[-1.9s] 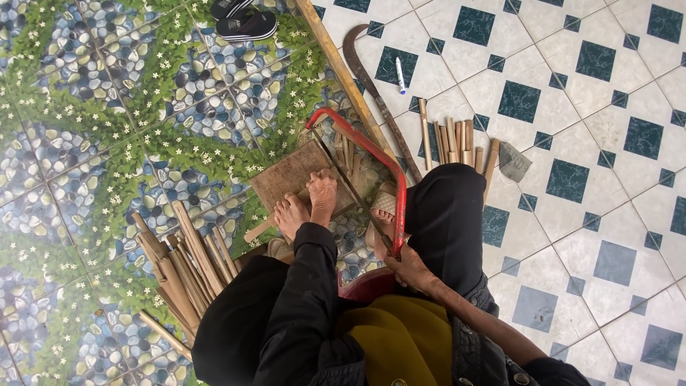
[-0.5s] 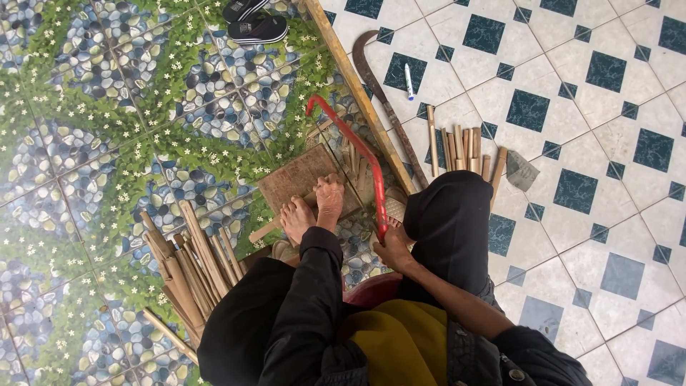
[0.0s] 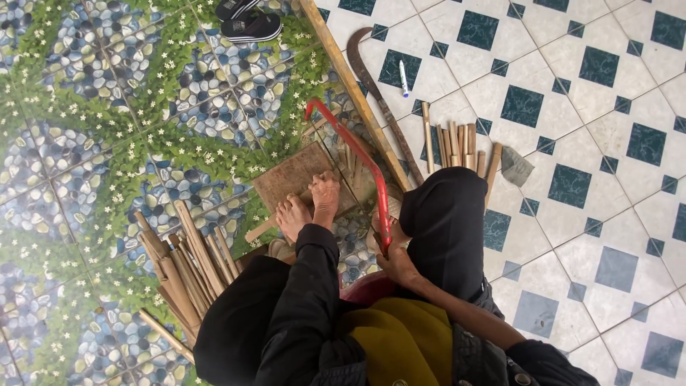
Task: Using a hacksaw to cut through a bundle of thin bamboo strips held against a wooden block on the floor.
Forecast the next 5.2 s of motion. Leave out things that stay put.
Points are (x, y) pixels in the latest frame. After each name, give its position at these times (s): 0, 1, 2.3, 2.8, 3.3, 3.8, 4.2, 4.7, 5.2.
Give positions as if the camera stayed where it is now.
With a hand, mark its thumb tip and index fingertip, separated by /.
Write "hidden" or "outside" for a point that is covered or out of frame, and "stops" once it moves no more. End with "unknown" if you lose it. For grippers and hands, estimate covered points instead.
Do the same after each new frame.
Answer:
red hacksaw: (366, 158) (378, 169) (377, 166) (377, 166) (380, 167) (380, 163) (382, 165) (377, 159) (360, 142)
right hand: (370, 256)/(373, 237) (390, 272)/(391, 263) (388, 261)/(390, 265) (383, 269)/(392, 265) (386, 266)/(394, 265) (383, 266)/(393, 264) (383, 269)/(392, 268) (383, 264)/(390, 262) (368, 239)/(374, 236)

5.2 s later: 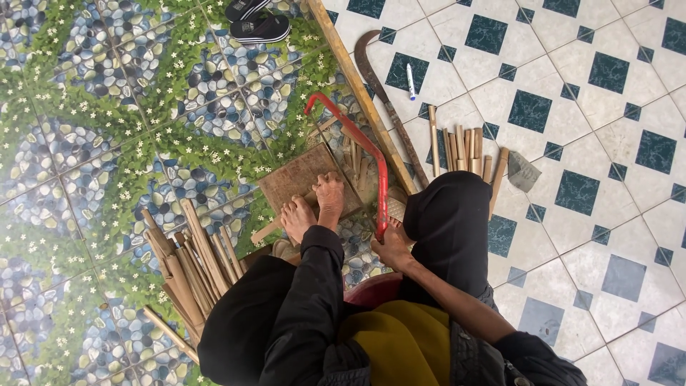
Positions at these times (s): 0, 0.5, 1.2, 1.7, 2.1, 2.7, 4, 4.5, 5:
red hacksaw: (368, 145) (366, 140) (373, 172) (382, 159) (375, 158) (372, 152) (381, 164) (372, 145) (405, 178)
right hand: (373, 242)/(379, 239) (372, 233)/(378, 228) (395, 277)/(396, 261) (381, 252)/(391, 251) (379, 253)/(390, 249) (376, 248)/(387, 245) (380, 250)/(383, 242) (367, 236)/(376, 234) (405, 286)/(412, 275)

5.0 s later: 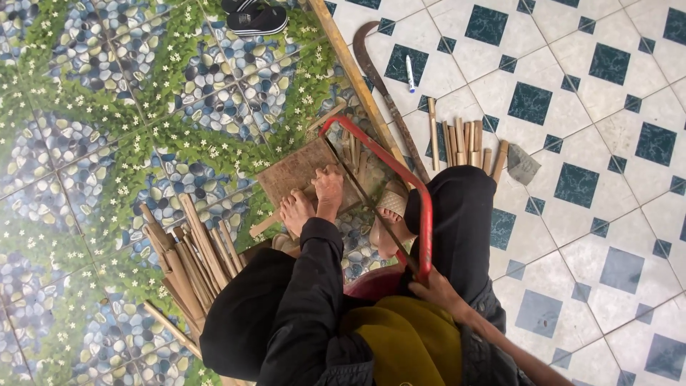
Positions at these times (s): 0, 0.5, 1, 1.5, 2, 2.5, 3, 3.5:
red hacksaw: (404, 174) (364, 130) (401, 173) (366, 135) (396, 164) (387, 153) (372, 136) (388, 153)
right hand: (404, 281)/(411, 271) (362, 218)/(368, 217) (401, 283)/(413, 270) (364, 230)/(373, 227) (396, 255)/(401, 272) (392, 248)/(396, 256) (374, 222)/(379, 230) (405, 251)/(412, 257)

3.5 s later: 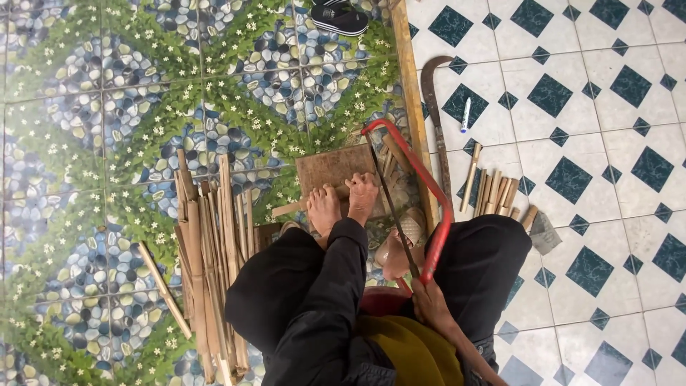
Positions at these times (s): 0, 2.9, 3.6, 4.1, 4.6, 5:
red hacksaw: (429, 180) (419, 167) (413, 158) (418, 172) (428, 187) (411, 158)
right hand: (413, 278)/(418, 285) (397, 248)/(399, 253) (393, 241)/(397, 246) (389, 254)/(393, 267) (404, 281)/(403, 283) (391, 243)/(397, 246)

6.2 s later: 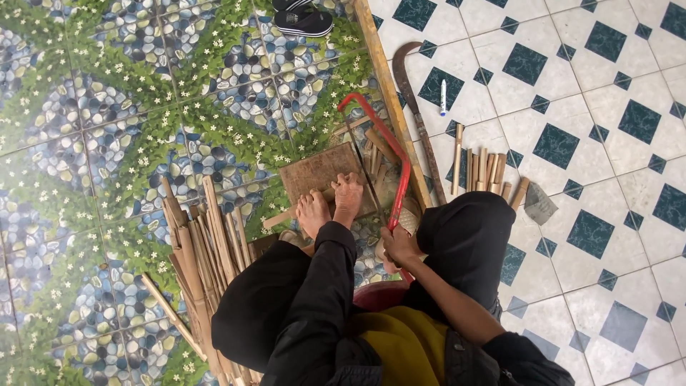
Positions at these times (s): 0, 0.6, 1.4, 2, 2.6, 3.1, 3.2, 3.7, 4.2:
red hacksaw: (394, 146) (398, 154) (393, 143) (400, 153) (418, 173) (387, 139) (390, 140) (421, 180) (396, 158)
left hand: (351, 192)/(352, 193) (351, 189)/(352, 192) (354, 189)/(356, 191) (354, 187)/(355, 189) (355, 179)/(352, 175) (357, 188)/(358, 191) (356, 189)/(357, 190) (352, 186)/(352, 189) (351, 187)/(352, 187)
right hand: (380, 230)/(385, 240) (387, 236)/(389, 248) (383, 230)/(388, 236) (389, 243)/(393, 250) (408, 269)/(412, 279) (384, 223)/(388, 227) (385, 223)/(390, 228) (412, 281)/(414, 286) (401, 265)/(398, 263)

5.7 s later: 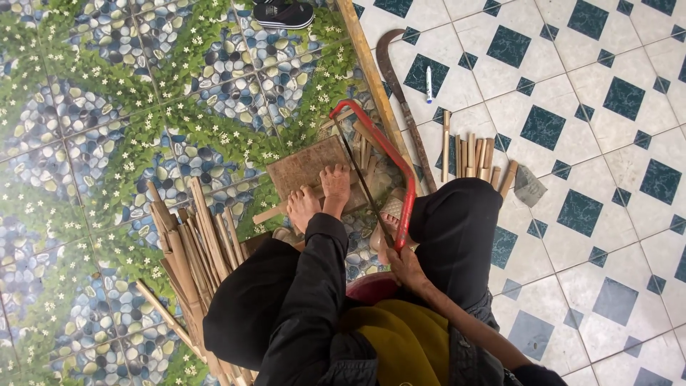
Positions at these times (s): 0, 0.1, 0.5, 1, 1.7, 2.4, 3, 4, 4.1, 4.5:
red hacksaw: (396, 158) (390, 151) (390, 153) (379, 136) (379, 132) (390, 139) (387, 139) (384, 144) (396, 159) (371, 133)
left hand: (342, 180)/(346, 172) (341, 181)/(344, 173) (344, 180)/(343, 172) (344, 179)/(346, 171) (348, 165)/(343, 169) (345, 173)/(346, 171) (350, 170)/(345, 169) (344, 171)/(341, 173) (344, 173)/(341, 173) (345, 183)/(346, 177)
right hand: (382, 250)/(388, 251) (377, 233)/(383, 240) (380, 240)/(384, 242) (381, 222)/(384, 225) (378, 217)/(382, 221) (385, 226)/(386, 235) (385, 227)/(388, 234) (383, 236)/(390, 232) (396, 258)/(398, 257) (377, 221)/(385, 221)

